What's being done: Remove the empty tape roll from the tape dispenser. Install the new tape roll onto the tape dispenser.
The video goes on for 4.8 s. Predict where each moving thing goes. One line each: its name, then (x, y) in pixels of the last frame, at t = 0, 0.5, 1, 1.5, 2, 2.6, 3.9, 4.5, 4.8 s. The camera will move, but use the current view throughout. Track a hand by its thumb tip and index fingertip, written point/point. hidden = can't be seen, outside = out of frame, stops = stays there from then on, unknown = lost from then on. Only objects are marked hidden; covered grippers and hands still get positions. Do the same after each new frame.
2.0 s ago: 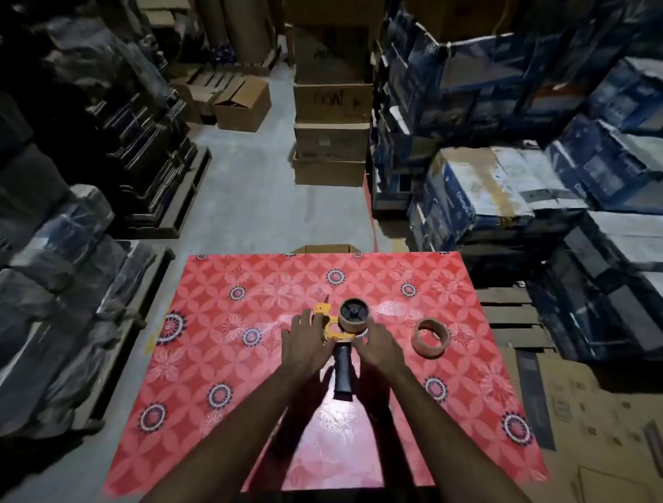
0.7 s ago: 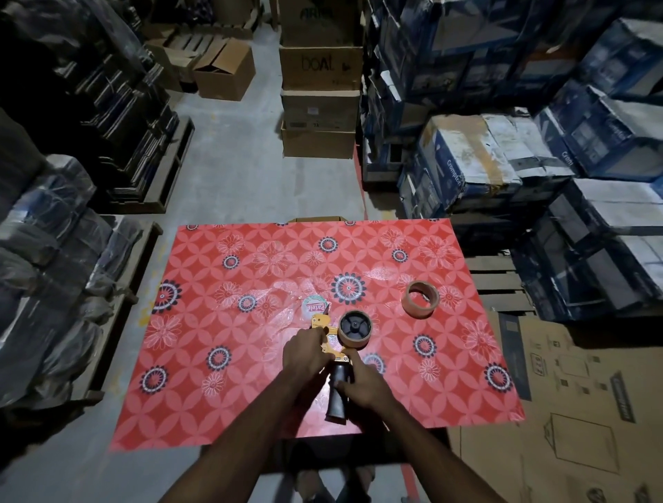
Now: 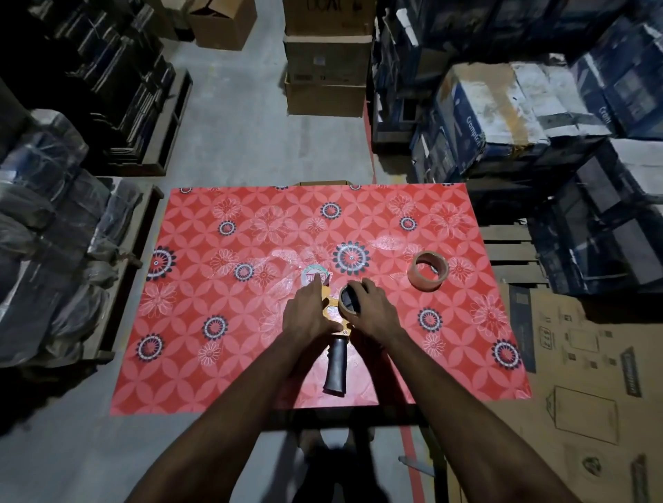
empty brown tape core: (351, 302) (351, 302) (351, 296) (352, 284) (370, 262) (363, 262) (371, 256) stops
left hand: (345, 330)/(321, 282) (349, 341)/(325, 282) (350, 339)/(328, 281) (347, 337)/(325, 277) (345, 338)/(326, 275) (308, 326)/(316, 287) (324, 322)/(320, 327) (331, 306)/(327, 304) (367, 308)/(365, 304)
right hand: (342, 308)/(350, 283) (348, 313)/(347, 286) (344, 309)/(348, 290) (344, 300)/(345, 269) (360, 271)/(370, 243) (350, 282)/(360, 252) (338, 334)/(346, 327) (376, 301)/(384, 280) (417, 281)/(432, 245)

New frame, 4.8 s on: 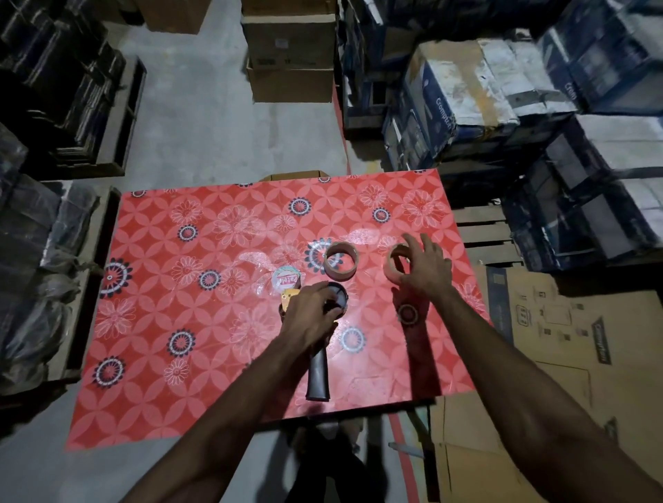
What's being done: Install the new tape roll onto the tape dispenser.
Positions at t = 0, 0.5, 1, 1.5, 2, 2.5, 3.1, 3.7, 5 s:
roll of clear packing tape: (401, 264) (387, 263) (350, 262) (335, 277) (340, 286) (347, 278) (345, 282) (342, 281) (345, 304)
left hand: (342, 312)/(339, 307) (340, 290)/(340, 269) (365, 281)/(353, 241) (347, 283)/(330, 257) (327, 271)/(322, 265) (331, 271)/(331, 264) (320, 273)/(328, 267) (321, 269)/(321, 267) (307, 305)/(311, 305)
right hand: (393, 277)/(406, 238) (375, 274)/(402, 234) (364, 267)/(363, 249) (350, 275)/(338, 271) (351, 287)/(339, 275) (352, 277)/(343, 264) (348, 280)/(338, 269) (345, 286)/(343, 284) (342, 332)/(342, 268)

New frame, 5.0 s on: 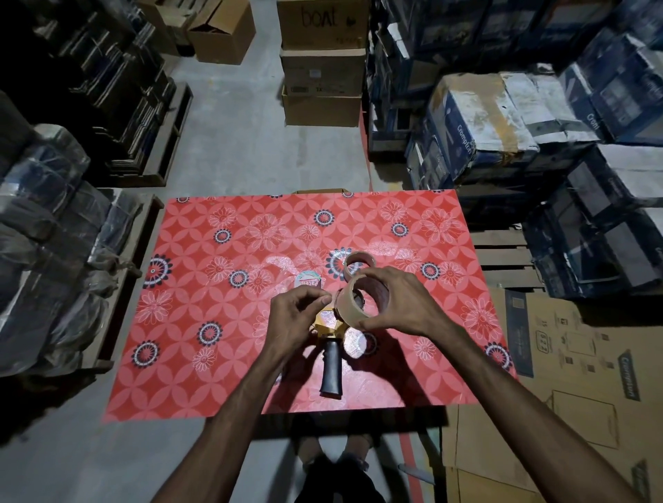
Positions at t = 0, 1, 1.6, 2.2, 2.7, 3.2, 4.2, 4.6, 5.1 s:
roll of clear packing tape: (362, 301) (353, 327) (355, 312) (368, 307) (351, 299) (348, 299) (343, 300) (343, 307) (342, 306)
left hand: (327, 299)/(330, 300) (320, 316)/(322, 316) (316, 317)/(316, 317) (295, 318)/(298, 317) (287, 331)/(288, 324) (287, 332)/(288, 326) (287, 322)/(286, 317) (293, 325)/(291, 328) (289, 328)/(289, 329)
right hand: (357, 325)/(360, 269) (350, 348)/(345, 311) (347, 335)/(361, 286) (364, 336)/(364, 280) (354, 316)/(344, 271) (354, 322)/(342, 276) (351, 313)/(329, 281) (344, 316)/(331, 292) (348, 322)/(328, 284)

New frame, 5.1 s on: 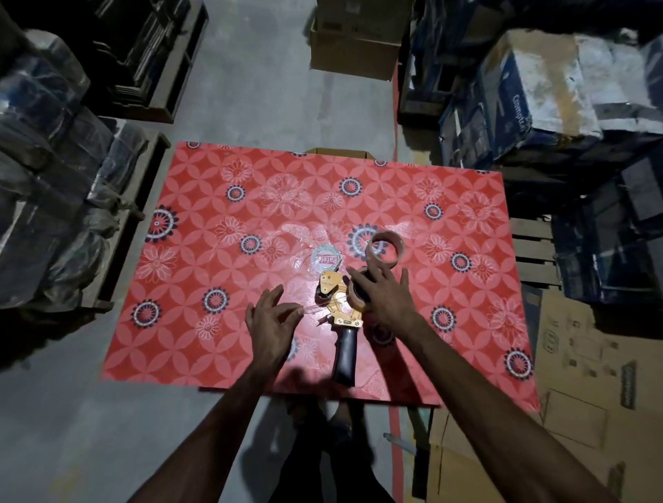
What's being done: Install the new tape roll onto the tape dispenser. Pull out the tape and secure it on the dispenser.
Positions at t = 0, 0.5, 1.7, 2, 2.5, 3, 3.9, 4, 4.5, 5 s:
yellow tape dispenser with black handle: (345, 311) (345, 314) (357, 334) (356, 339) (358, 339) (362, 339) (348, 311) (343, 311) (344, 304) (342, 301)
roll of clear packing tape: (364, 291) (368, 291) (363, 314) (360, 317) (363, 318) (374, 316) (357, 266) (351, 266) (352, 257) (352, 259)
left hand: (304, 309)/(304, 309) (303, 309)/(301, 307) (315, 329)/(317, 335) (313, 329)/(317, 334) (315, 330)/(316, 335) (301, 328)/(305, 331) (304, 308)/(310, 323) (304, 305)/(312, 321) (308, 324)/(311, 312) (292, 315)/(292, 302)
right hand: (367, 309)/(351, 266) (321, 349)/(365, 321) (363, 344)/(371, 335) (363, 347)/(371, 337) (358, 342)/(382, 337) (364, 350)/(383, 344) (336, 328)/(371, 306) (333, 328)/(365, 305) (333, 320)/(366, 297) (350, 323)/(355, 309)

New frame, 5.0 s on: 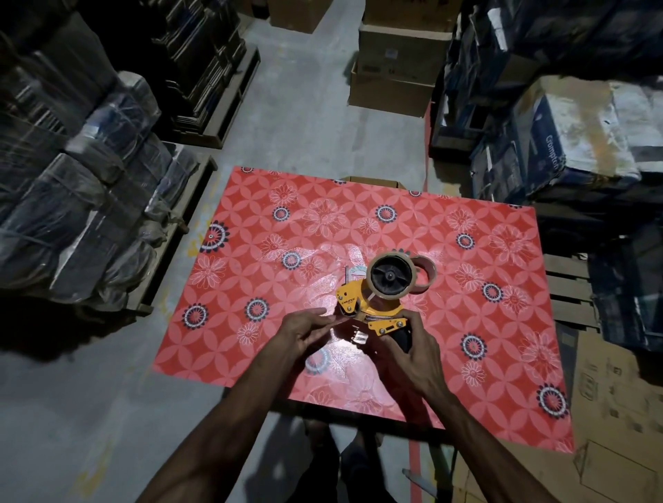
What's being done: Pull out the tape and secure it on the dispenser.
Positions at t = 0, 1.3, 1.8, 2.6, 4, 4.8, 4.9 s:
yellow tape dispenser with black handle: (378, 316) (360, 314) (371, 328) (376, 331) (367, 322) (394, 337) (406, 342)
roll of clear packing tape: (391, 277) (368, 283) (378, 301) (379, 305) (352, 303) (380, 316) (391, 322)
left hand: (329, 327)/(329, 315) (316, 293)/(307, 276) (313, 288)/(306, 269) (311, 281)/(312, 284) (347, 349)/(339, 301) (347, 348)/(335, 297) (347, 348)/(335, 297)
right hand: (385, 337)/(392, 323) (376, 331)/(372, 319) (392, 344)/(386, 334) (396, 350)/(395, 336) (403, 340)/(370, 328) (438, 361)/(400, 342) (445, 368)/(409, 350)

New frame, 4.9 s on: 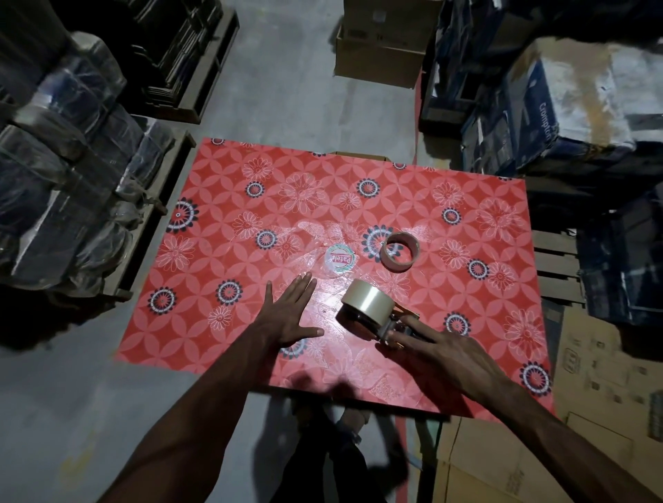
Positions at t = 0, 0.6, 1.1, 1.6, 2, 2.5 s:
yellow tape dispenser with black handle: (383, 324) (368, 317) (381, 316) (403, 323) (350, 287) (350, 288)
roll of clear packing tape: (368, 303) (351, 297) (379, 291) (411, 293) (361, 258) (364, 259)
left hand: (324, 330)/(313, 277) (327, 331)/(313, 278) (327, 331)/(313, 278) (326, 327)/(314, 289) (298, 299)/(307, 275) (296, 315)/(296, 282)
right hand: (424, 351)/(387, 332) (392, 335)/(364, 323) (393, 333)/(388, 316) (420, 348)/(427, 309) (366, 315)/(374, 282) (365, 315)/(370, 294)

